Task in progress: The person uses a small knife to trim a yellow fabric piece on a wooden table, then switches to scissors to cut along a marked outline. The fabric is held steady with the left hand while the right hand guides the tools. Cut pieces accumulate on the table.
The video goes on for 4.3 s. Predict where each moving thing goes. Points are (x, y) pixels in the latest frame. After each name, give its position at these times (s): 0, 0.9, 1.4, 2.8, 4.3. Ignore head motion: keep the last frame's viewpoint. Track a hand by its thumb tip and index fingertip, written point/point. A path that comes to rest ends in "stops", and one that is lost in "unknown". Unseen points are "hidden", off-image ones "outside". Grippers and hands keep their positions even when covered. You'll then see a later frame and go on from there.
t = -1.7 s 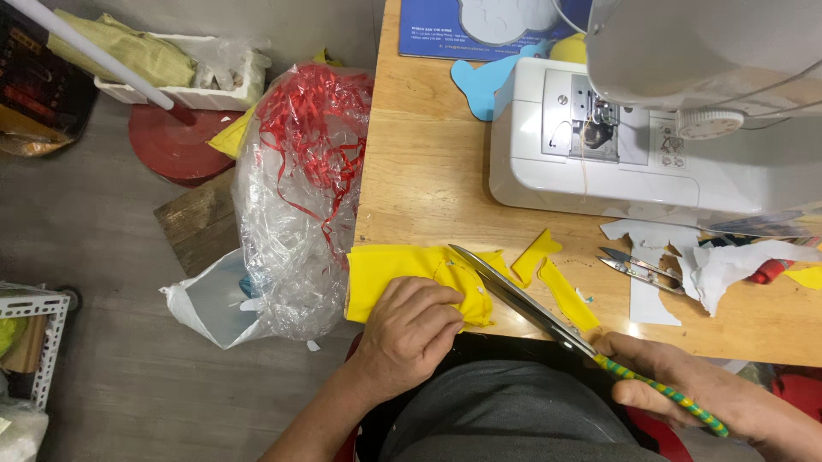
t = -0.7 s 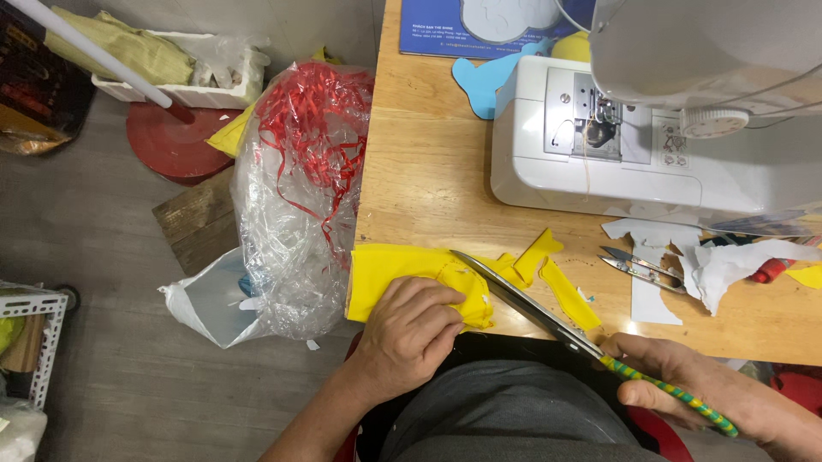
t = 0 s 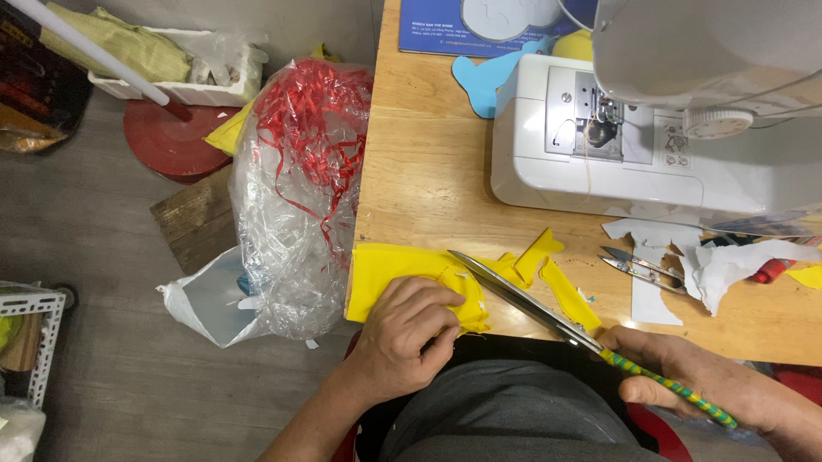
large scissors with green and yellow handles: (586, 343) (596, 337) (603, 345) stops
left hand: (457, 322)/(451, 327) (450, 327)/(444, 332) (421, 303)/(424, 268) (462, 332)/(458, 330) (441, 338)/(430, 345)
right hand: (625, 389)/(590, 341) (622, 380)/(609, 367) (631, 392)/(601, 366) (650, 378)/(608, 334) (650, 379)/(617, 373)

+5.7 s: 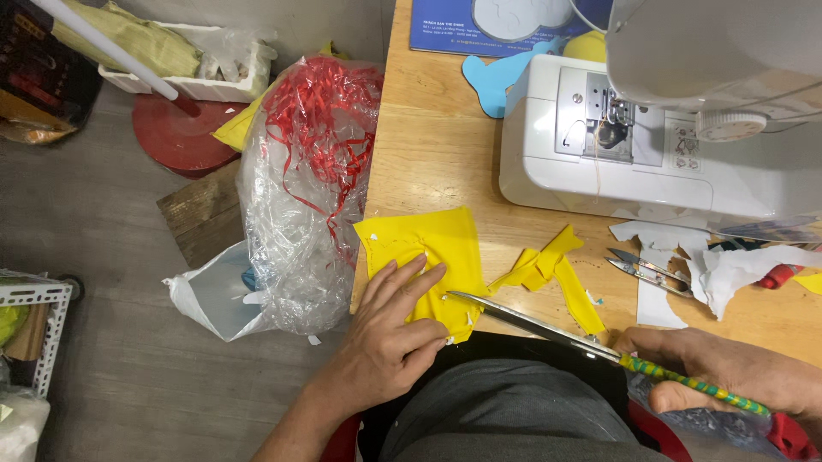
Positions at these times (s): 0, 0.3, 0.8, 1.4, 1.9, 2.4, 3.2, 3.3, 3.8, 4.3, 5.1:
large scissors with green and yellow handles: (604, 353) (606, 358) (603, 355) (605, 356) (612, 338) (613, 338) (626, 364) (633, 366) (621, 331) (618, 310) (623, 308)
yellow fabric piece with stitched outline: (423, 269) (421, 271) (421, 273) (421, 272) (418, 274) (414, 263) (437, 243) (435, 243) (432, 251) stops
left hand: (442, 336)/(437, 343) (443, 338)/(435, 344) (441, 338)/(432, 347) (440, 337)/(431, 347) (439, 345)/(434, 343) (444, 320)/(412, 260) (440, 307)/(440, 318) (445, 308)/(440, 315) (437, 321)/(432, 326) (428, 328)/(430, 329) (423, 327)/(420, 335)
right hand: (650, 393)/(602, 376) (649, 393)/(614, 384) (646, 394)/(617, 389) (657, 398)/(609, 349) (657, 365)/(610, 356) (667, 371)/(618, 365) (693, 415)/(619, 366) (710, 421)/(649, 405) (676, 360)/(620, 326) (665, 344)/(629, 329) (669, 342)/(628, 312)

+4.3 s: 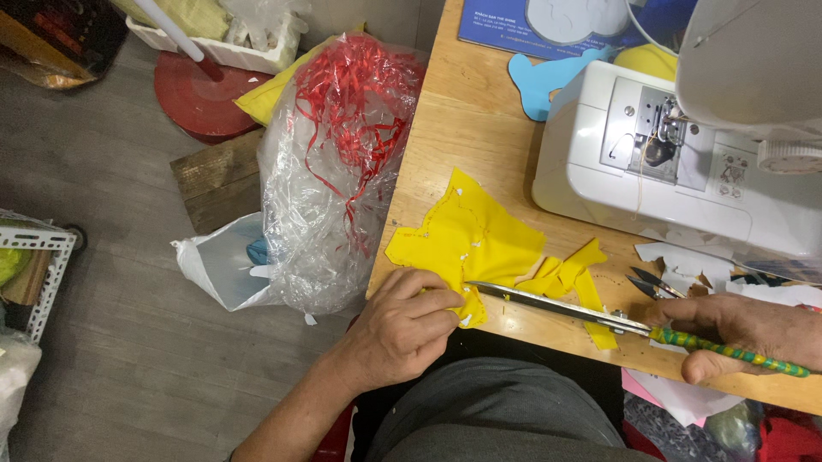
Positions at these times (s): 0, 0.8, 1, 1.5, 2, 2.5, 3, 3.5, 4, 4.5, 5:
large scissors with green and yellow handles: (636, 329) (639, 327) (640, 330) (639, 330) (640, 333) (641, 337) (643, 376) (643, 384) (647, 427) (616, 425) (600, 417)
yellow fabric piece with stitched outline: (461, 246) (462, 249) (463, 250) (463, 250) (464, 251) (463, 253) (468, 253) (476, 246) (491, 265) (493, 274) (495, 276)
left hand: (448, 323)/(450, 324) (444, 321)/(440, 329) (442, 322)/(438, 330) (443, 317)/(438, 327) (442, 319)/(439, 327) (442, 320)/(439, 328) (440, 312)/(446, 324) (455, 316)/(463, 304) (460, 319)/(468, 324) (494, 336)/(491, 337) (485, 339)/(494, 342)
right hand: (683, 368)/(642, 349) (684, 367)/(641, 332) (685, 371)/(636, 328) (679, 371)/(642, 348) (678, 374)/(642, 334) (674, 382)/(652, 353) (703, 419)/(651, 412) (680, 425)/(641, 409) outside/(645, 449) outside/(618, 426) outside/(601, 424)

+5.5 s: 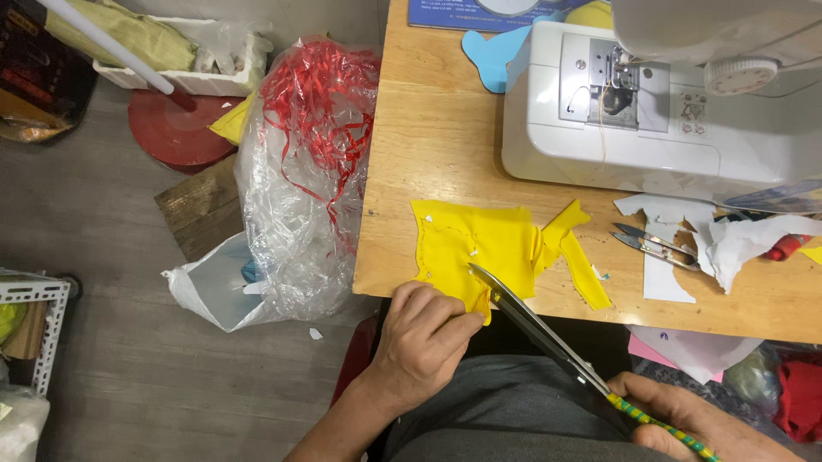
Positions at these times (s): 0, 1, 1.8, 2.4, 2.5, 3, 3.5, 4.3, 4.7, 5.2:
large scissors with green and yellow handles: (596, 382) (591, 390) (591, 390) (586, 386) (586, 387) (584, 386) (585, 387) (596, 389) (579, 373) (569, 364)
yellow fabric piece with stitched outline: (470, 252) (472, 258) (470, 259) (469, 263) (469, 263) (466, 261) (463, 262) (458, 261) stops
left hand: (471, 312)/(479, 318) (488, 322)/(489, 323) (470, 311)/(459, 298) (469, 315)/(460, 303) (470, 314)/(459, 304) (453, 300)/(458, 304) (456, 300)/(460, 308) stops
right hand: (635, 431)/(594, 397) (626, 436)/(601, 431) (620, 434)/(596, 426) (616, 436)/(583, 414) (618, 435)/(584, 415) (609, 432)/(587, 426) (616, 432)/(591, 430) (647, 438)/(615, 400) (611, 420)/(576, 388) (598, 413)/(565, 378)

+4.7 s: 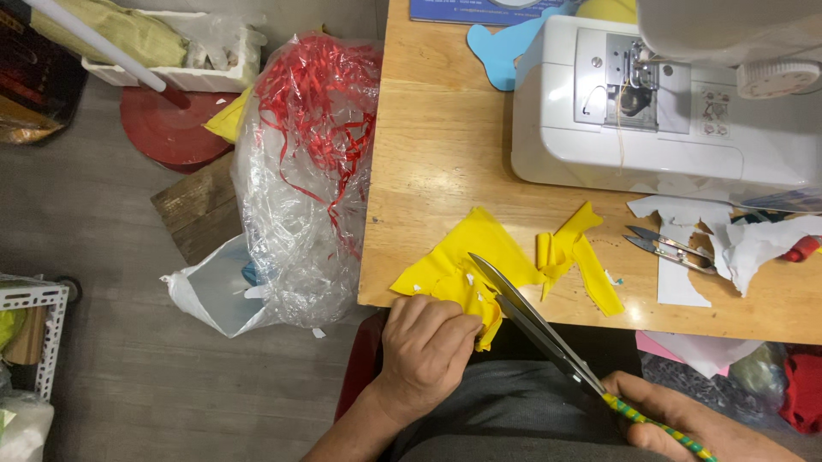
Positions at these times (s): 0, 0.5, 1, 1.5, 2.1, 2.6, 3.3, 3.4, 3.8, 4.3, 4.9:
large scissors with green and yellow handles: (591, 380) (581, 372) (576, 370) (573, 359) (572, 356) (584, 354) (616, 372) (623, 373) (611, 365) (609, 354) (609, 358)
yellow fabric piece with stitched outline: (464, 271) (465, 269) (463, 268) (463, 269) (453, 271) (439, 268) (438, 244) stops
wide yellow fabric offcut: hidden hidden hidden hidden hidden (515, 224) (544, 219) stops
left hand: (473, 318)/(476, 322) (472, 314)/(476, 319) (473, 316)/(475, 320) (473, 316)/(474, 322) (467, 311)/(467, 318) (443, 305)/(442, 307) (442, 273)/(447, 282) (444, 280)/(449, 279) (441, 285)/(451, 287) stops
right hand: (625, 430)/(587, 394) (613, 424)/(577, 385) (610, 422)/(574, 383) (619, 405)/(590, 359) (598, 399)/(573, 402) (637, 397)/(601, 356) (671, 423)/(632, 370) (662, 421)/(612, 387) (664, 407)/(623, 357) (653, 397)/(606, 370) (650, 400)/(608, 390)

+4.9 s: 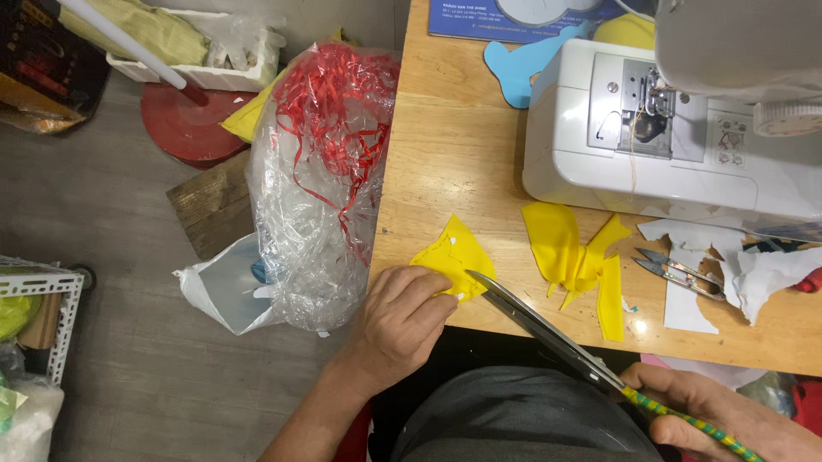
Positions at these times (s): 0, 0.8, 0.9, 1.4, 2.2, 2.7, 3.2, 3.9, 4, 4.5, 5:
large scissors with green and yellow handles: (611, 380) (609, 387) (608, 387) (609, 391) (595, 385) (576, 373) (580, 378) stops
yellow fabric piece with stitched outline: (451, 263) (453, 264) (452, 264) (454, 264) (457, 274) (467, 283) (469, 288) stops
left hand: (443, 303)/(453, 303) (448, 300)/(449, 305) (450, 304)/(450, 304) (452, 301)/(451, 302) (469, 310)/(468, 309) (483, 318)/(482, 319) (483, 321)/(479, 323) stops
right hand: (651, 426)/(609, 412) (648, 433)/(607, 427) (643, 433)/(610, 430) (643, 434)/(603, 422) (644, 427)/(616, 376) (617, 425)/(594, 369) (612, 430)/(575, 390) (615, 424)/(575, 381) (610, 422)/(579, 375) (607, 423)/(561, 411) (614, 424)/(573, 408)

